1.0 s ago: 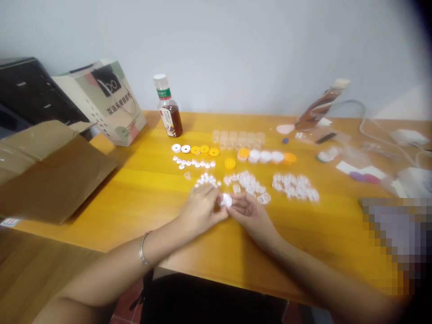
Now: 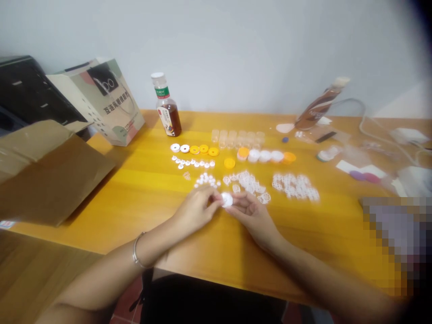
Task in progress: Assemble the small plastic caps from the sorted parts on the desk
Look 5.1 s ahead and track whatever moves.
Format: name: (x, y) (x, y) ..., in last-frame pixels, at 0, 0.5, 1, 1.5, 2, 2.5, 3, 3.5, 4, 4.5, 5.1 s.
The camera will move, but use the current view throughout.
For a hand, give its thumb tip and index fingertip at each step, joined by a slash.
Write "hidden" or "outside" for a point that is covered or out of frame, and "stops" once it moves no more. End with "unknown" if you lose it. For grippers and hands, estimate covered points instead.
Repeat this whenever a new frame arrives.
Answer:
white plastic disc: (227, 200) (227, 201) (225, 202) (226, 203) (232, 196) (231, 197) (230, 199) (230, 199) (233, 199) stops
orange plastic cap: (229, 163) (229, 163) (229, 163) (229, 163) (229, 163) (229, 163) (229, 163) (229, 163) (230, 163) (228, 172) (224, 191)
left hand: (221, 201)/(221, 203) (222, 200)/(219, 199) (224, 201)/(218, 197) (226, 203)/(218, 196) (225, 203)/(225, 200) (227, 203)/(229, 199) (227, 202)/(227, 199) (225, 199)/(227, 199) (231, 165)/(236, 161) (225, 172)/(233, 163) (220, 191)/(227, 183)
right hand: (228, 207)/(232, 198) (229, 207)/(232, 198) (230, 209)/(230, 198) (229, 209)/(229, 197) (234, 205)/(232, 189) (232, 205)/(234, 194) (231, 206)/(233, 196) (232, 207)/(232, 195) (235, 206)/(235, 192) stops

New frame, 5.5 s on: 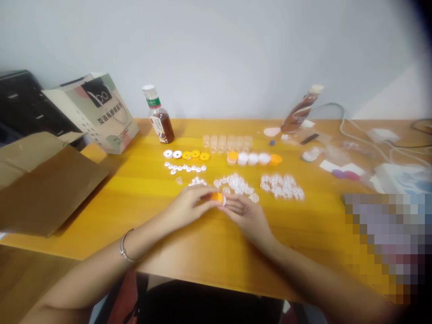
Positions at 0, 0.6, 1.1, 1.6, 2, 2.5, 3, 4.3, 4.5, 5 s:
orange plastic cap: (217, 198) (219, 202) (217, 201) (217, 203) (217, 202) (216, 204) (214, 212) (214, 220) stops
translucent plastic insert: hidden hidden hidden hidden hidden hidden hidden (239, 187) (224, 183) (231, 180)
left hand: (219, 202)/(223, 194) (222, 207)/(223, 200) (218, 205)/(219, 205) (220, 207)/(220, 207) (219, 205)/(220, 203) (218, 213)/(223, 202) (215, 221)/(220, 210) (211, 187)/(218, 185) (213, 184)/(217, 184) (210, 185)/(209, 185)
right hand: (221, 209)/(221, 197) (224, 209)/(219, 198) (218, 212)/(218, 199) (219, 212)/(218, 200) (220, 210)/(219, 198) (222, 208)/(221, 195) (218, 216)/(220, 204) (240, 180)/(238, 181) (228, 178)/(226, 180) (232, 184)/(233, 181)

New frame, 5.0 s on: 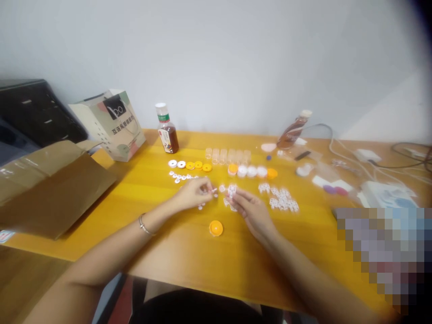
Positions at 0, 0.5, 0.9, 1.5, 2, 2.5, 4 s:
translucent plastic insert: (232, 191) (220, 200) (217, 206) (217, 208) (216, 210) (219, 209) (218, 200)
small white plastic plug: (215, 191) (212, 196) (214, 203) hidden hidden hidden (212, 195)
left hand: (212, 195)/(211, 194) (214, 200)/(218, 191) (214, 205)/(220, 202) (213, 206)/(221, 202) (214, 207)/(219, 208) (215, 205)/(222, 206) (211, 198)/(214, 194)
right hand: (233, 195)/(233, 192) (223, 205)/(223, 202) (220, 210)/(218, 205) (219, 209)/(218, 208) (217, 211)/(217, 213) (223, 208)/(224, 205) (221, 206)/(222, 201)

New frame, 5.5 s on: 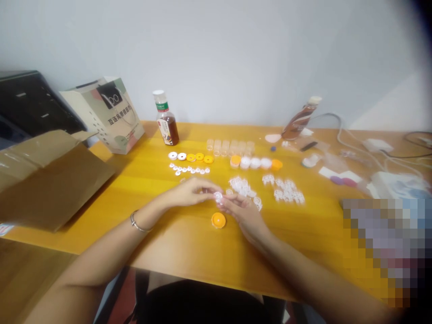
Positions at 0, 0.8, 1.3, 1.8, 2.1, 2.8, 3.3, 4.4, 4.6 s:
orange plastic cap: (218, 220) (218, 220) (217, 220) (218, 221) (216, 219) (217, 206) (222, 201) (223, 206) (222, 206)
translucent plastic insert: (219, 197) (213, 201) (217, 214) (218, 216) (216, 215) (215, 201) (221, 192) (222, 197) (221, 197)
clear plastic cover: (210, 145) (210, 145) (210, 145) (210, 145) (210, 145) (207, 144) (210, 146) (223, 194) (221, 195)
left hand: (216, 197)/(225, 193) (213, 201)/(215, 200) (218, 216)/(219, 218) (216, 218)/(219, 221) (214, 214)/(217, 217) (208, 147)/(210, 139) (213, 148)/(213, 143) (220, 200)/(229, 186) (221, 196)/(226, 188)
right hand: (222, 199)/(222, 198) (218, 228)/(220, 210) (216, 226)/(223, 220) (216, 225)/(221, 221) (216, 227)/(219, 221) (213, 215)/(212, 202) (219, 205)/(217, 200) (220, 208)/(219, 211) (218, 209)/(217, 211)

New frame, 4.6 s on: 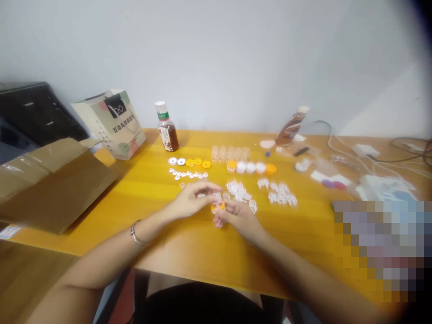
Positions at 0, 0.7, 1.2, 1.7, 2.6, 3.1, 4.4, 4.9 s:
orange plastic cap: (218, 207) (219, 207) (217, 207) (218, 207) (221, 198) (222, 202) (254, 175) (273, 175)
clear plastic cover: (217, 196) (218, 197) (216, 199) (216, 197) (217, 190) (219, 192) (262, 170) (279, 171)
left hand: (217, 198)/(222, 191) (215, 202)/(225, 186) (211, 198)/(219, 191) (215, 199)/(217, 193) (225, 206)/(224, 204) (224, 207)/(225, 207) (225, 245)/(234, 203) (220, 260)/(238, 226)
right hand: (214, 211)/(213, 213) (217, 209)/(218, 216) (215, 210)/(215, 216) (214, 209)/(214, 215) (226, 200)/(217, 206) (229, 198)/(218, 206) (256, 171)/(256, 174) unknown

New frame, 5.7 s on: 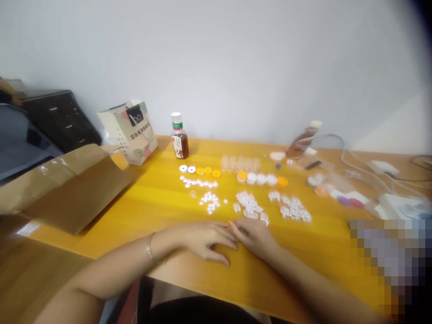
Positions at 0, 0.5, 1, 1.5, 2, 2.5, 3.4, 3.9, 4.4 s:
small white plastic ring: (182, 178) (184, 182) (221, 222) (223, 226) (223, 226) hidden hidden hidden hidden
white plastic disc with hole: (183, 168) (183, 168) (183, 168) (183, 168) (183, 168) (225, 223) stops
small clear ring: (193, 193) (193, 193) (193, 193) (193, 193) (193, 193) (193, 193) (193, 193) (194, 194) (219, 212)
left hand: (230, 262)/(246, 249) (188, 183)/(187, 182) (218, 218)/(219, 219) (197, 179)/(196, 176) (186, 170)/(183, 167) (227, 234)/(229, 220) (188, 192)/(189, 193) (191, 192)/(192, 195) (216, 212)/(216, 212)
right hand: (232, 222)/(241, 234) (229, 227)/(241, 238) (229, 230)/(236, 231) (230, 234)/(236, 230) (230, 233)/(235, 229) (231, 235)/(235, 230) (230, 234)/(236, 230) (231, 234)/(237, 230) (228, 222)/(230, 219)

